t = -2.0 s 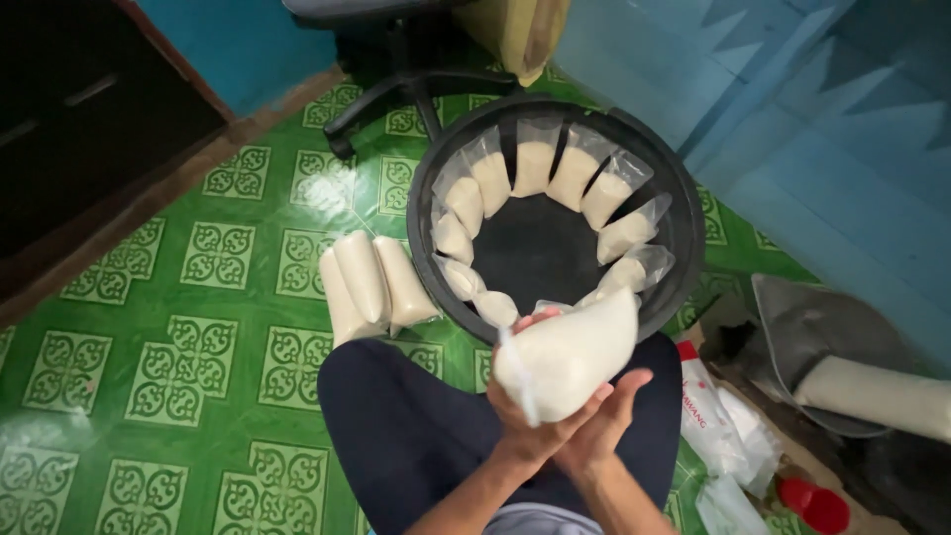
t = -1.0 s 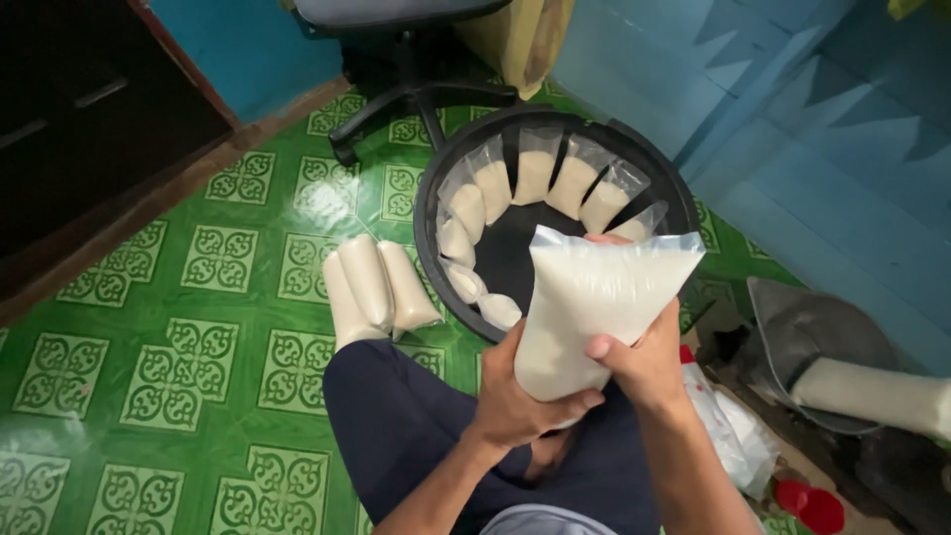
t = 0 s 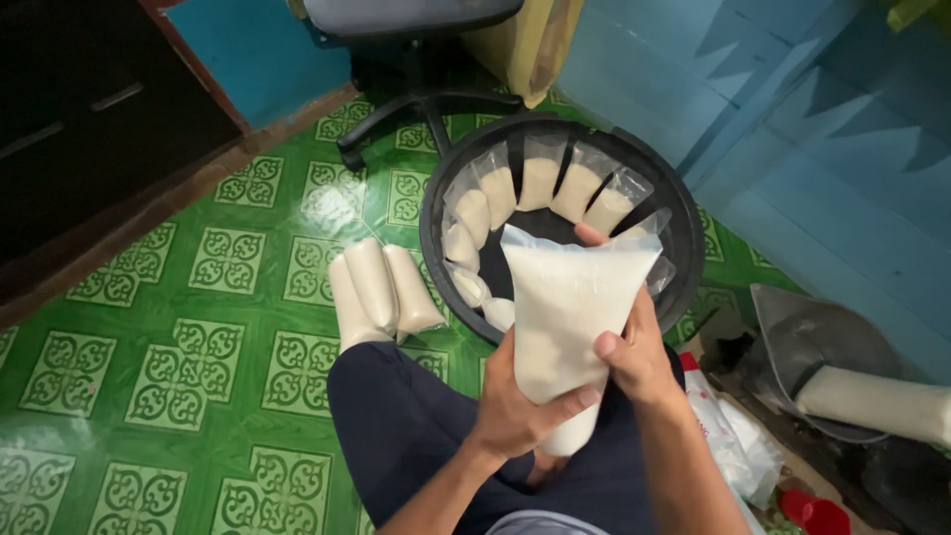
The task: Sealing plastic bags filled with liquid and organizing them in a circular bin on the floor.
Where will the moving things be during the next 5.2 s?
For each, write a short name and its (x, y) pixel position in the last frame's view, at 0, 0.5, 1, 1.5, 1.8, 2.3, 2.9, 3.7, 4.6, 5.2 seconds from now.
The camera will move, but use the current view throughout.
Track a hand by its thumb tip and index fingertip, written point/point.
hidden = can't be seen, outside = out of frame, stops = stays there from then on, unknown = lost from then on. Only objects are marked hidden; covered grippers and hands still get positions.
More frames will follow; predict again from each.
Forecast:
knotted plastic bag of white filling: (571, 334) (574, 370) (571, 397) (556, 398) (491, 352) (313, 296) (312, 307) (317, 311) (293, 320) (293, 322)
left hand: (590, 391)/(557, 322) (556, 383)/(579, 353) (524, 420)/(572, 406) (544, 447)/(528, 343) (496, 395)/(459, 329) (318, 289)/(311, 279) (322, 297)/(305, 306) (328, 300)/(303, 278) (312, 317)/(287, 291) (315, 322)/(288, 293)
right hand: (607, 333)/(585, 230) (627, 319)/(591, 249) (601, 300)/(558, 298) (554, 399)/(508, 400) (507, 385)/(460, 399) (437, 426)/(440, 395) (453, 439)/(462, 401) (452, 439)/(463, 404) stops

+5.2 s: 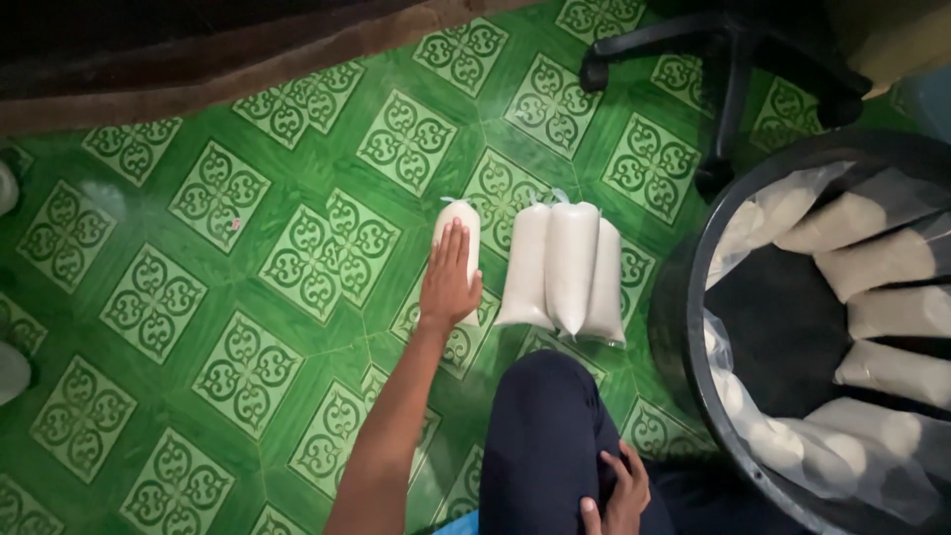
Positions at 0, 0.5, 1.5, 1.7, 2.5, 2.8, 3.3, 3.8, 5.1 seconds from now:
knotted plastic bag of white filling: (456, 259) (456, 258) (451, 258) (461, 261) (480, 261) (480, 257) (475, 260) (472, 262) (462, 255)
left hand: (479, 272)/(466, 226) (477, 273)/(455, 231) (485, 286)/(441, 242) (484, 290)/(450, 244) (488, 269)/(454, 250) (469, 262)/(454, 243) (453, 355)/(452, 342) (446, 309)/(446, 315) (456, 283)/(448, 278)
right hand: (587, 488)/(605, 451) (583, 489)/(604, 449) (581, 489)/(602, 448) (583, 485)/(603, 448) (583, 489)/(603, 449) (578, 492)/(598, 448) (585, 498)/(598, 457) (594, 497)/(604, 460) (609, 494)/(626, 451)

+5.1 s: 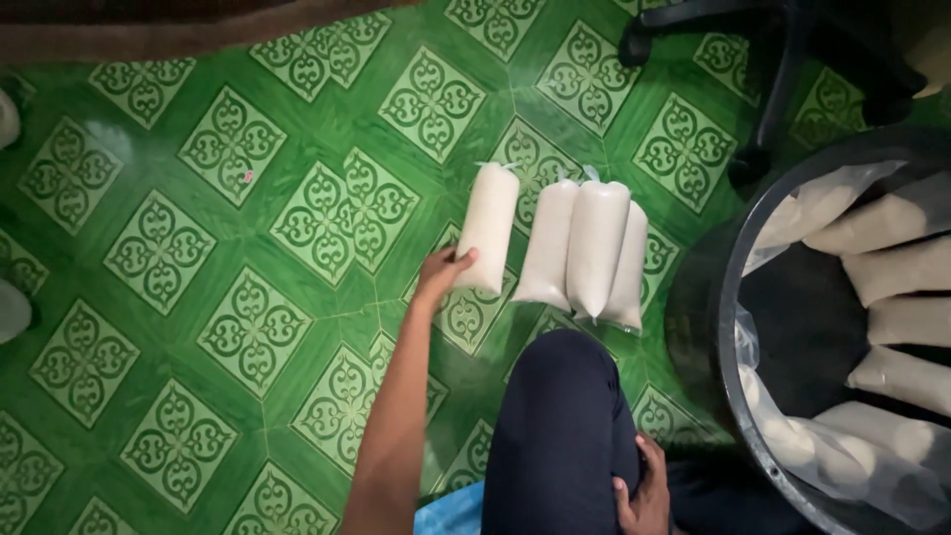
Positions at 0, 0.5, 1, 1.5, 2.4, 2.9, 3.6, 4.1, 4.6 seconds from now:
knotted plastic bag of white filling: (487, 229) (481, 247) (468, 255) (476, 249) (489, 229) stops
left hand: (480, 257)/(470, 251) (467, 268)/(500, 267) (489, 307)/(510, 319) (504, 274)/(480, 234) (565, 259)/(562, 223) (620, 256)/(578, 200) (524, 229)/(468, 200) (506, 241)/(469, 232) (517, 231)/(470, 216)

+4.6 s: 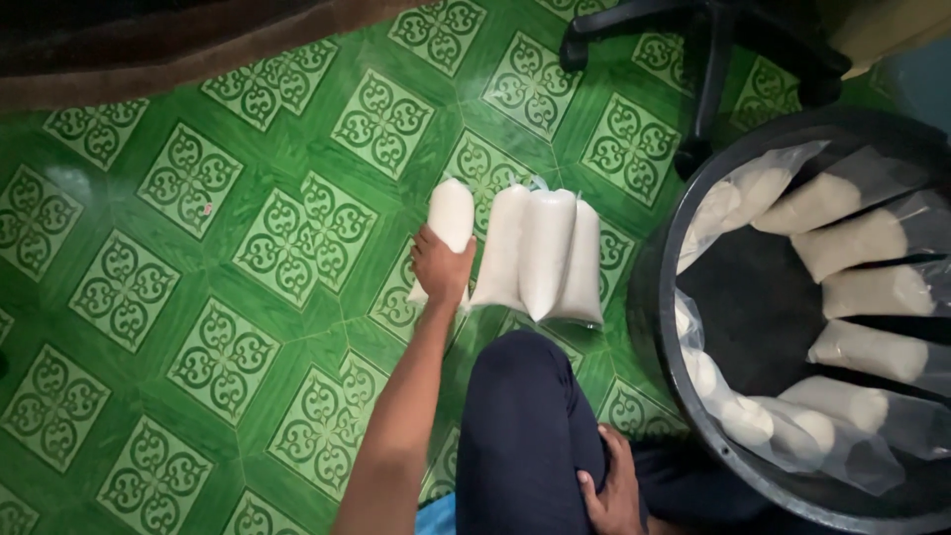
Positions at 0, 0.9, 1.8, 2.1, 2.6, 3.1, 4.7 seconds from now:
knotted plastic bag of white filling: (449, 244) (457, 262) (463, 267) (476, 259) (441, 248) (458, 265) (452, 265)
clear plastic bag of white filling: (758, 190) (758, 190) (758, 190) (758, 190) (758, 190) (758, 190) (721, 220)
left hand: (473, 238)/(427, 228) (422, 269)/(489, 246) (443, 292)/(495, 234) (463, 294)/(496, 231) (464, 244)/(420, 221) (489, 249)/(461, 215) unknown
right hand: (584, 470)/(602, 429) (586, 467)/(604, 426) (586, 463)/(604, 422) (587, 465)/(605, 424) (577, 466)/(595, 424) (581, 471)/(599, 427) (766, 201)/(771, 208)

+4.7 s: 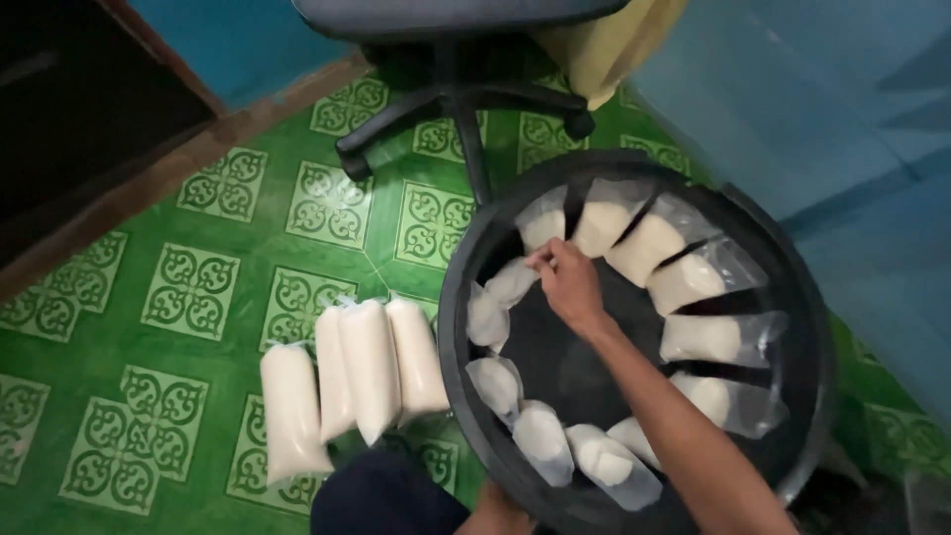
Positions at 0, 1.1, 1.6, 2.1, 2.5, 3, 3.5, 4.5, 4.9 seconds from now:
clear plastic bag of white filling: (513, 281) outside outside outside outside outside outside outside outside
right hand: (530, 258)/(536, 263) outside outside outside outside outside outside outside outside

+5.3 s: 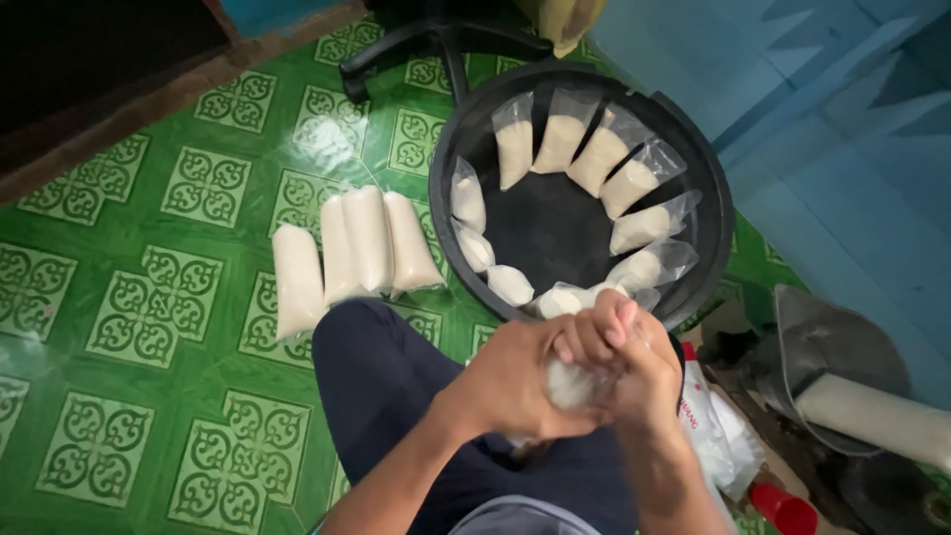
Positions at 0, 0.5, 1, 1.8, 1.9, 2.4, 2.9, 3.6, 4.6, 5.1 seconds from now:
clear plastic bag of white filling: (572, 383) (578, 446) (591, 482) (594, 318) (598, 314) (583, 322) (574, 329) (567, 328) (562, 330) (563, 336)
left hand: (607, 425)/(579, 365) (616, 464)/(597, 437) (624, 506)/(601, 474) (611, 330)/(621, 310) (613, 316)/(607, 305) (578, 293)/(582, 306) (577, 306)/(574, 304) (556, 331)/(540, 314) (552, 323)/(546, 318) (563, 345)/(548, 323)
right hand: (618, 308)/(612, 344) (660, 372)/(672, 396) (712, 378)/(712, 423) (652, 299)/(637, 349) (635, 279)/(615, 330) (602, 301)/(608, 300) (597, 306)/(590, 311) (592, 305)/(591, 306) (567, 317)/(576, 302) (579, 330)/(589, 316)

